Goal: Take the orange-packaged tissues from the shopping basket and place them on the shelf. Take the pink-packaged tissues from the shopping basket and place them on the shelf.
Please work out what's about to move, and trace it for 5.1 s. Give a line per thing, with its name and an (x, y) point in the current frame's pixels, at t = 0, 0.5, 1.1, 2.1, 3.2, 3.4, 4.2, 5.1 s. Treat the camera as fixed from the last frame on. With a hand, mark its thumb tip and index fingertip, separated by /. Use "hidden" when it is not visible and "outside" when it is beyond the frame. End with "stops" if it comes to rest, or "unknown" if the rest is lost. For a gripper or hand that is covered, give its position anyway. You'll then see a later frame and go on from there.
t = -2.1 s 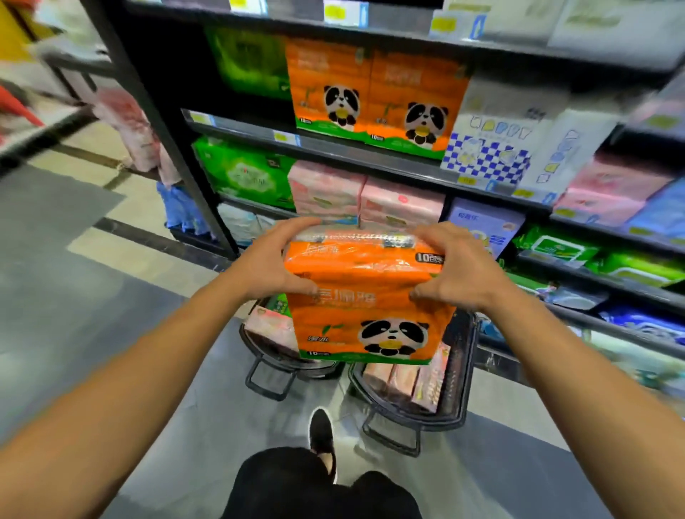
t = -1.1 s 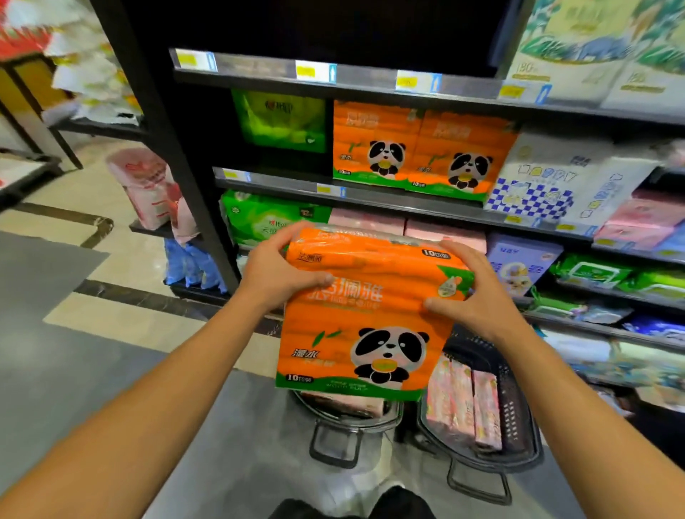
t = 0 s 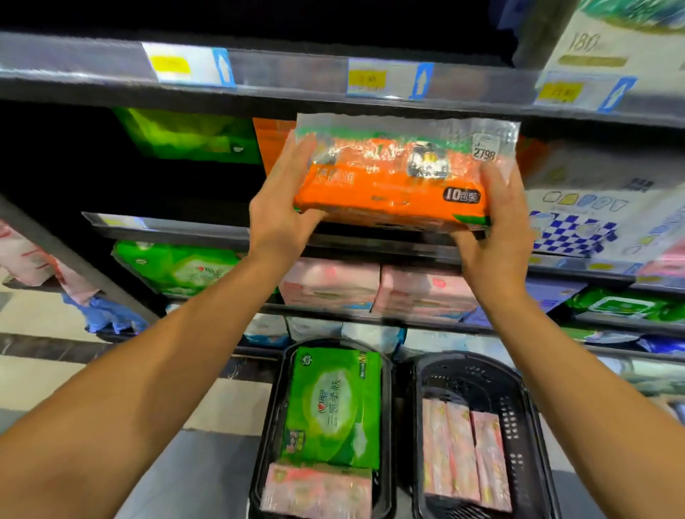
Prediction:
orange panda tissue pack: (398, 182) (388, 189) (384, 188) (386, 187) (384, 205) stops
left hand: (314, 206)/(297, 141) (340, 194)/(318, 139) (340, 198)/(318, 168) (358, 209)/(359, 149) (330, 425)/(328, 352) outside/(320, 433) outside (282, 517)/(289, 461)
right hand: (455, 226)/(486, 163) (440, 214)/(467, 154) (434, 174)/(470, 165) (405, 231)/(420, 168) (395, 408)/(413, 337) (379, 518)/(400, 432) outside outside/(333, 469)

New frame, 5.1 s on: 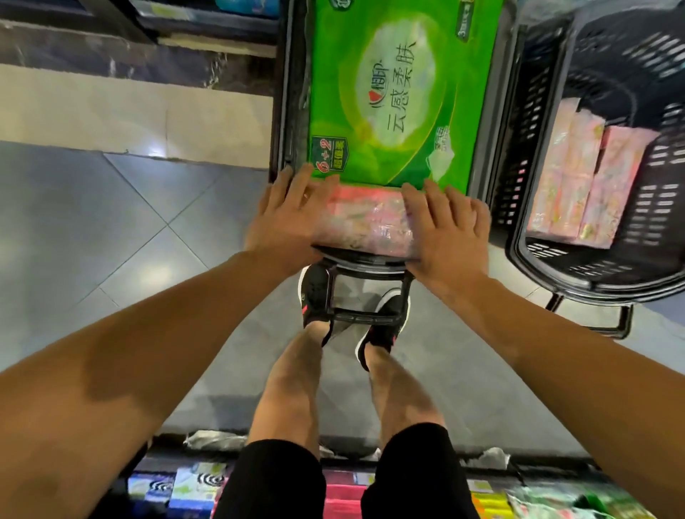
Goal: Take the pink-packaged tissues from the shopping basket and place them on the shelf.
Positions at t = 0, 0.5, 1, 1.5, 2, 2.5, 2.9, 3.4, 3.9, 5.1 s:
pink baby-print tissue pack: (364, 222) (376, 222) (387, 239) outside hidden hidden hidden hidden hidden hidden
left hand: (326, 250)/(329, 176) (308, 247)/(336, 164) (332, 308)/(330, 183) unknown
right hand: (410, 260)/(411, 187) (443, 284)/(446, 193) (475, 319)/(481, 204) unknown

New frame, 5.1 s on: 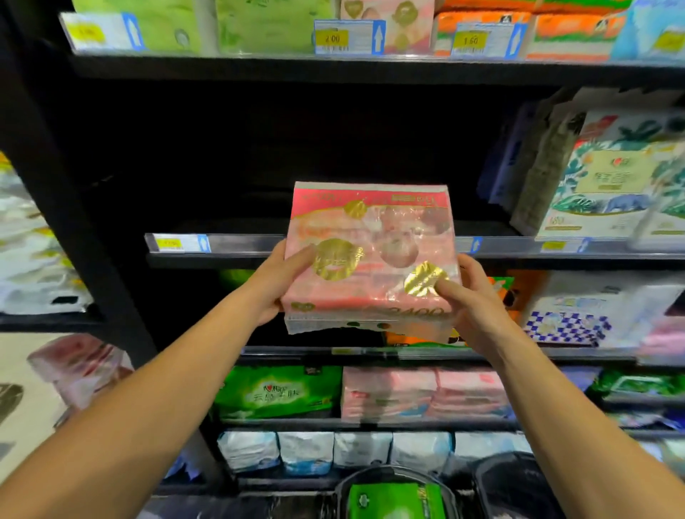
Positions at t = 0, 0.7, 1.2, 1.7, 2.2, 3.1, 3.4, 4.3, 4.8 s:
pink baby-print tissue pack: (369, 257) (400, 303) (417, 368) (442, 278) (447, 196) (427, 178) (428, 181) (434, 159) (440, 160)
left hand: (321, 247)/(314, 240) (378, 275)/(340, 153) (428, 366)/(404, 260) (379, 282)/(325, 206) (378, 205)/(342, 97) (389, 178)/(370, 154) (391, 179)/(370, 163) (415, 155)/(394, 118) (418, 156)/(403, 116)
right hand: (434, 286)/(439, 257) (450, 308)/(452, 210) (450, 328)/(473, 220) (498, 300)/(620, 209) (492, 217)/(576, 136) (465, 176)/(506, 130) (463, 201)/(476, 160) (456, 170)/(473, 122) (456, 171)/(480, 126)

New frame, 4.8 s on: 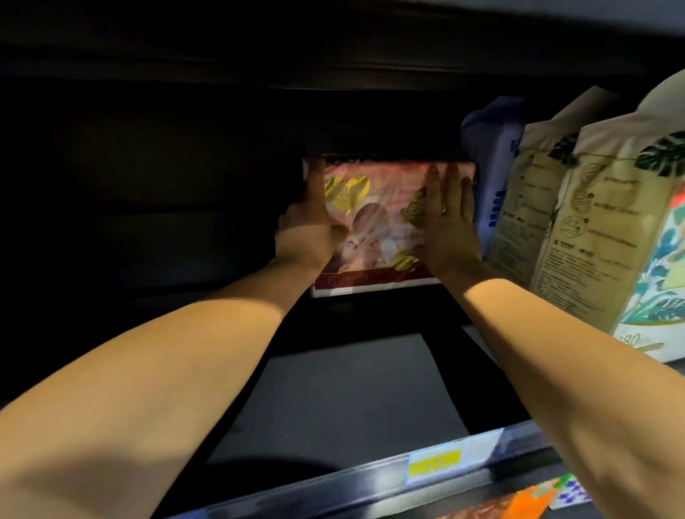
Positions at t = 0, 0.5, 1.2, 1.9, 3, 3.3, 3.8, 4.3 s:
pink baby-print tissue pack: (383, 227) (390, 226) (405, 230) stops
left hand: (346, 222)/(311, 158) (363, 219)/(325, 154) outside/(282, 455) unknown
right hand: (411, 240)/(439, 168) (410, 241)/(443, 164) outside/(578, 420) unknown

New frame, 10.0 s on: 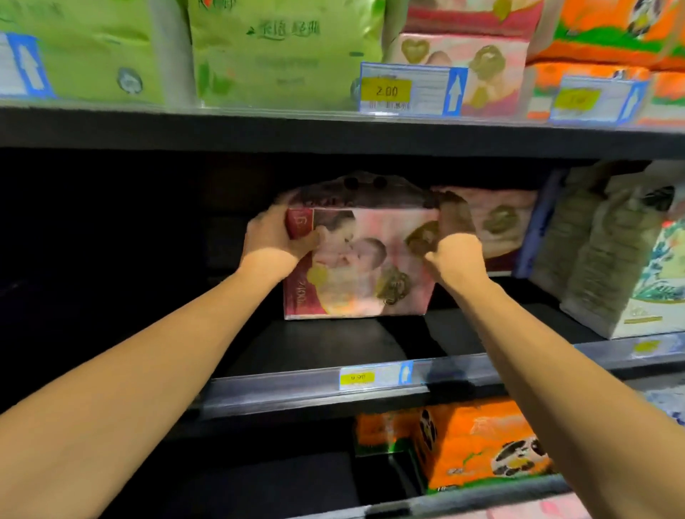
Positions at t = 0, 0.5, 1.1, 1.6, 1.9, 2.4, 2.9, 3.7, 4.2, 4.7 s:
pink baby-print tissue pack: (361, 255) (359, 249) (363, 235) (364, 232) (363, 231) (361, 243) (361, 243) (361, 243) (361, 243) hidden
left hand: (324, 237)/(298, 195) (323, 242)/(298, 189) (333, 227)/(310, 183) (325, 258)/(338, 225) (329, 286)/(335, 243) (331, 299)/(322, 262) outside/(242, 515) unknown
right hand: (433, 250)/(447, 263) (385, 250)/(403, 191) (382, 251)/(371, 208) (384, 247)/(372, 208) (382, 263)/(372, 208) (370, 311)/(390, 274) outside unknown

